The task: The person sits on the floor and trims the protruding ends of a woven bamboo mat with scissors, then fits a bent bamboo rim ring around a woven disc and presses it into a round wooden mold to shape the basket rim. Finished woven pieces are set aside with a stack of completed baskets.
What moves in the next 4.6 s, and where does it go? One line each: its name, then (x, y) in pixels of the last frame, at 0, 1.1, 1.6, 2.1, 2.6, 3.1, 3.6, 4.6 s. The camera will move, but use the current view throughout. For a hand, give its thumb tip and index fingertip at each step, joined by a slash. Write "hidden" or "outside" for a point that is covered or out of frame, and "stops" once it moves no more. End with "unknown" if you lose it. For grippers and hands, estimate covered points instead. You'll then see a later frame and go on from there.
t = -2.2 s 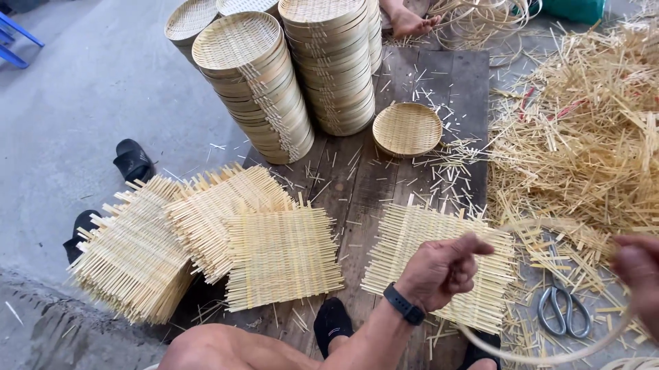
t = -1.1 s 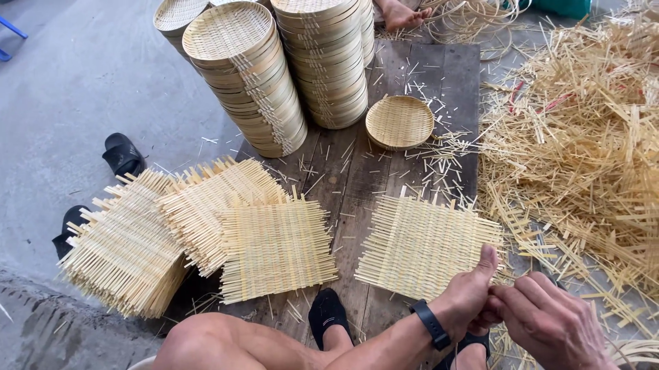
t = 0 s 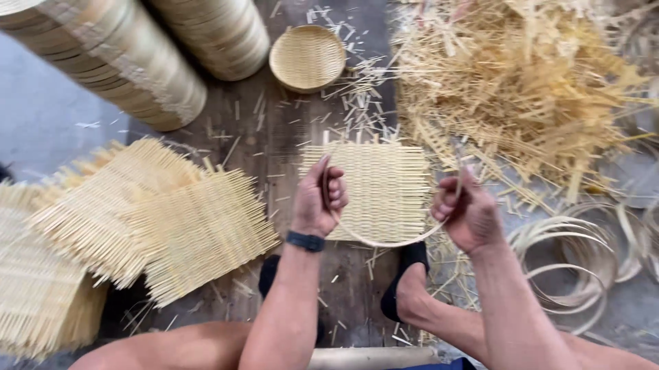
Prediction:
bamboo rim ring: (391, 200) (357, 196) (343, 198) (346, 197) (362, 202) (362, 212) (368, 202) (354, 207)
woven bamboo mat: (369, 191) (369, 191) (369, 191) (369, 191) (369, 191) (369, 191) (361, 185) (356, 196)
left hand: (325, 157)/(336, 173) (301, 171)/(311, 179) (300, 189)/(298, 179) (297, 188)/(300, 184) (317, 194)/(312, 189) (315, 199)/(313, 195) (358, 160)/(359, 157) (349, 164)/(342, 170)
right hand: (471, 166)/(447, 184) (402, 190)/(400, 188) (382, 194)/(388, 193) (384, 191)/(390, 187) (399, 194)/(406, 190) (404, 203)/(408, 200) (337, 248)/(336, 210) (391, 155)/(386, 157)

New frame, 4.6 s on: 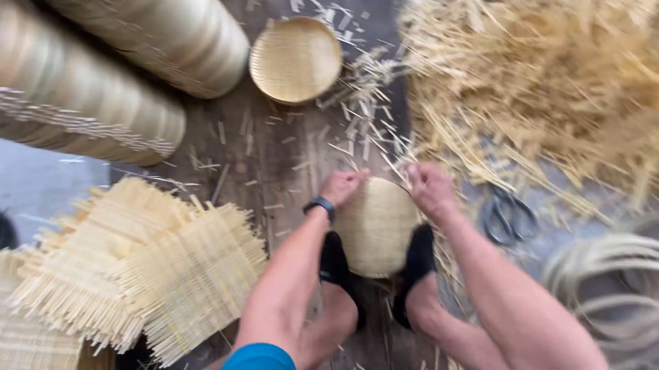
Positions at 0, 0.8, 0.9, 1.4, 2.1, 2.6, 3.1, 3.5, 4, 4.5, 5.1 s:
bamboo rim ring: (377, 226) hidden hidden hidden hidden (369, 229) (370, 228) (375, 231) (377, 234) (373, 235) (377, 241)
woven bamboo mat: (377, 226) (379, 231) (379, 220) (391, 223) (397, 219) (395, 220) (396, 215) (401, 216) (402, 221) (401, 221) (406, 226)
round wooden mold: hidden (358, 230) (358, 224) (374, 234) (375, 228) (369, 231) (370, 229) (375, 231) (377, 234) (373, 235) (377, 241)
large metal scissors: (505, 206) (485, 218) (480, 211) (470, 271) (433, 214) (435, 207) (446, 210) (440, 210) (447, 213) (439, 209) (433, 211)
left hand: (369, 179)/(362, 184) (366, 259)/(338, 224) (379, 239)/(336, 204) (372, 241)/(389, 204) (381, 242)/(380, 199) (364, 246)/(389, 210) (385, 251)/(378, 201) (396, 256)/(384, 197) (386, 269)/(397, 213) (388, 249)/(373, 201) (376, 258)/(394, 214)
right hand: (413, 169)/(409, 170) (470, 239)/(492, 226) (469, 245)/(491, 233) (447, 282)/(460, 289) (437, 225)/(456, 220) (444, 217)/(457, 214) (449, 217)/(460, 218) (447, 224)/(460, 216) (454, 221)/(463, 217) (454, 217)/(459, 214) (447, 214)/(451, 214)

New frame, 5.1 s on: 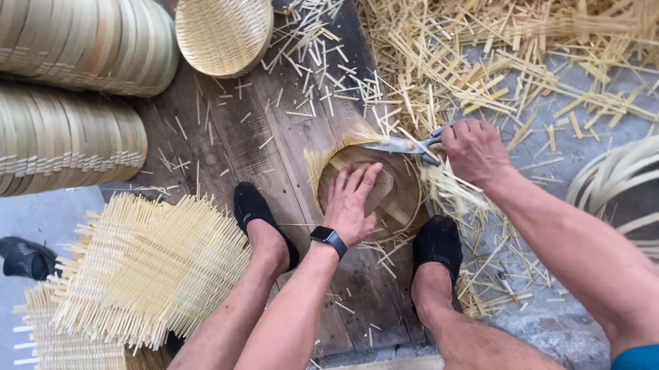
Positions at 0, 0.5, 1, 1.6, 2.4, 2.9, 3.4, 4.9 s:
bamboo rim ring: (371, 192) (363, 191) (360, 187) (356, 185) (359, 197) (357, 197) (362, 202) (379, 200)
woven bamboo mat: (369, 189) (363, 188) (359, 186) (353, 185) hidden hidden hidden hidden
round wooden mold: (371, 192) (363, 192) (360, 187) (356, 185) (359, 197) (357, 198) (362, 202) (379, 200)
large metal scissors: (422, 148) (430, 150) (423, 147) (452, 163) (416, 157) (408, 156) (493, 113) (493, 110)
left hand: (369, 213)/(377, 163) (366, 220)/(380, 170) (385, 211)/(379, 182) (381, 214)/(379, 182) (381, 225)/(376, 212) (371, 233)/(370, 226) (334, 177)/(324, 166) (330, 198)/(329, 198)
right hand: (452, 140)/(458, 138) (462, 145)/(469, 143) (457, 146)/(463, 139) (454, 181)/(479, 154) (436, 158)/(452, 145) (426, 163)/(446, 144) (469, 158)/(505, 141) (425, 201)/(428, 201)

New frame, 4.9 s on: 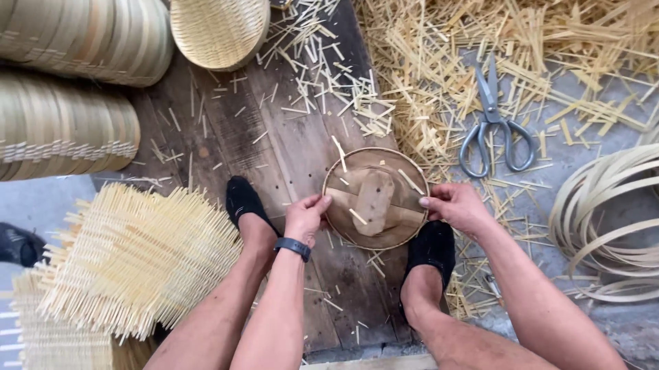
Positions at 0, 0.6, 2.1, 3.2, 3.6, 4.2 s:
bamboo rim ring: (376, 198) (363, 189) (328, 186) outside (201, 7) (201, 7)
woven bamboo mat: hidden hidden (326, 187) outside (201, 7) (201, 7)
round wooden mold: (376, 198) (364, 188) (463, 173) (418, 208) (406, 217) (394, 169)
woven bamboo mat: (165, 262) (165, 262) (165, 262) (165, 262) (165, 262) (223, 274)
left hand: (327, 194)/(327, 194) (344, 222)/(348, 217) (353, 188)/(330, 165) (235, 67)/(243, 51) (264, 89)/(249, 72) (284, 240)/(254, 205)
right hand: (422, 201)/(425, 201) (409, 206)/(404, 204) (508, 188)/(472, 176) unknown

